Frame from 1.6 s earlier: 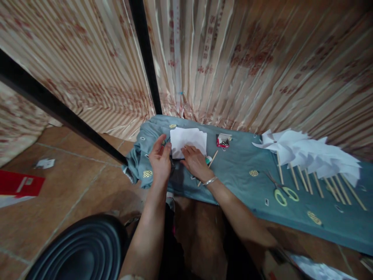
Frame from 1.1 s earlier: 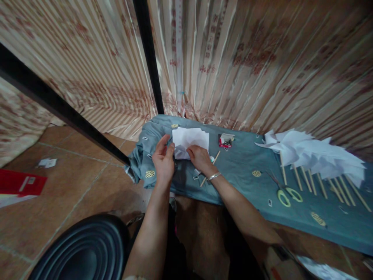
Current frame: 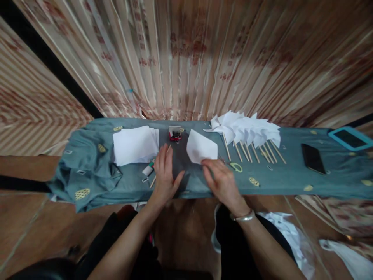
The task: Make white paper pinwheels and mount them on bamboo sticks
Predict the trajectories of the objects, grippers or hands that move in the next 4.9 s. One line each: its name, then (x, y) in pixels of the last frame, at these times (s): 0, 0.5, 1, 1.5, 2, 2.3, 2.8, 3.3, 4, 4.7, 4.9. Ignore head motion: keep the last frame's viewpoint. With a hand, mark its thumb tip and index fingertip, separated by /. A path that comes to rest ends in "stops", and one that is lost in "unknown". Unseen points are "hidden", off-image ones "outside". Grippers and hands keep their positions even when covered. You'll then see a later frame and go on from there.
square white paper sheet: (202, 148) (196, 169) (190, 169) (186, 170) (187, 168) (186, 169) (186, 169) (185, 169) (190, 169) stops
left hand: (184, 170)/(172, 148) (184, 183)/(189, 181) (181, 184)/(182, 167) (193, 201)/(196, 182) (182, 185)/(183, 171) (194, 198)/(196, 181) (194, 201)/(193, 180) (192, 203)/(193, 181) (174, 203)/(178, 183) (172, 205)/(176, 185) (172, 205)/(175, 184)
right hand: (207, 167)/(200, 165) (212, 182)/(204, 173) (198, 166)/(196, 162) (196, 165)/(194, 158) (195, 164)/(194, 157) (195, 164)/(194, 157) (195, 164)/(194, 157) (194, 166)/(195, 156) (211, 167)/(213, 156) (214, 167)/(210, 158) (219, 166)/(213, 157)

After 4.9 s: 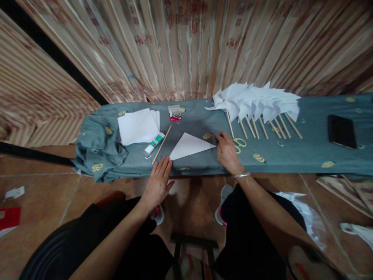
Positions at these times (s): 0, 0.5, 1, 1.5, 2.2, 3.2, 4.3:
square white paper sheet: (190, 147) (190, 146) (191, 142) (194, 150) (188, 147) (194, 154) (191, 145)
left hand: (172, 179)/(173, 160) (180, 163)/(176, 144) (190, 153)/(201, 140) (193, 153)/(197, 155) (186, 158)/(192, 161) (187, 170)/(194, 166) (178, 148)/(179, 149)
right hand: (219, 143)/(214, 135) (205, 148)/(205, 144) (207, 149)/(205, 150) (210, 153)/(198, 149) (211, 153)/(205, 138) (207, 167)/(199, 162) (201, 143)/(203, 146)

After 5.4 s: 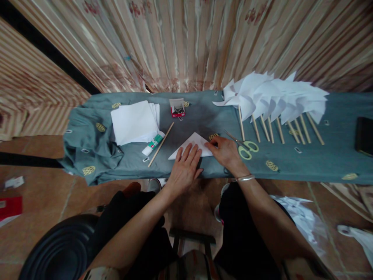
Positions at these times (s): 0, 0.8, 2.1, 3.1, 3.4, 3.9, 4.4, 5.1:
square white paper sheet: (194, 147) (195, 147) (197, 149) (202, 152) (207, 153) (205, 123) (198, 127) (176, 119)
green-handled scissors: (241, 145) (241, 145) (241, 145) (241, 144) (241, 144) (239, 145) (221, 151) (216, 160)
left hand: (201, 169)/(201, 151) (203, 172)/(200, 152) (177, 177)/(173, 159) (197, 166)/(194, 164) (200, 158)/(195, 156) (196, 130)/(191, 127) (184, 135)/(182, 131) (167, 132)/(163, 130)
right hand: (206, 143)/(208, 147) (205, 144)/(208, 144) (228, 150)/(225, 138) (225, 154)/(222, 153) (244, 143)/(241, 133) (242, 151)/(241, 142) (233, 163)/(227, 151) (218, 177)/(208, 161)

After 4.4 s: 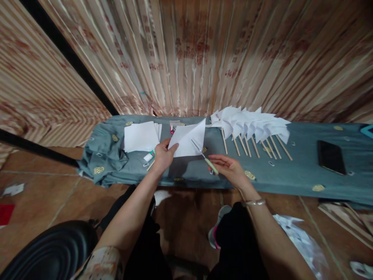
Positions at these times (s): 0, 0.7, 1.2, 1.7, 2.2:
square white paper sheet: (188, 140) (172, 133) (180, 134) (182, 135) (183, 138)
green-handled scissors: (206, 159) (202, 166) stops
left hand: (178, 145)/(177, 143) (165, 140)/(163, 140) (172, 142)/(171, 142) stops
right hand: (211, 165)/(209, 159) (200, 175)/(195, 167) (203, 175)/(196, 169) (202, 175)/(197, 169) (201, 178)/(196, 171)

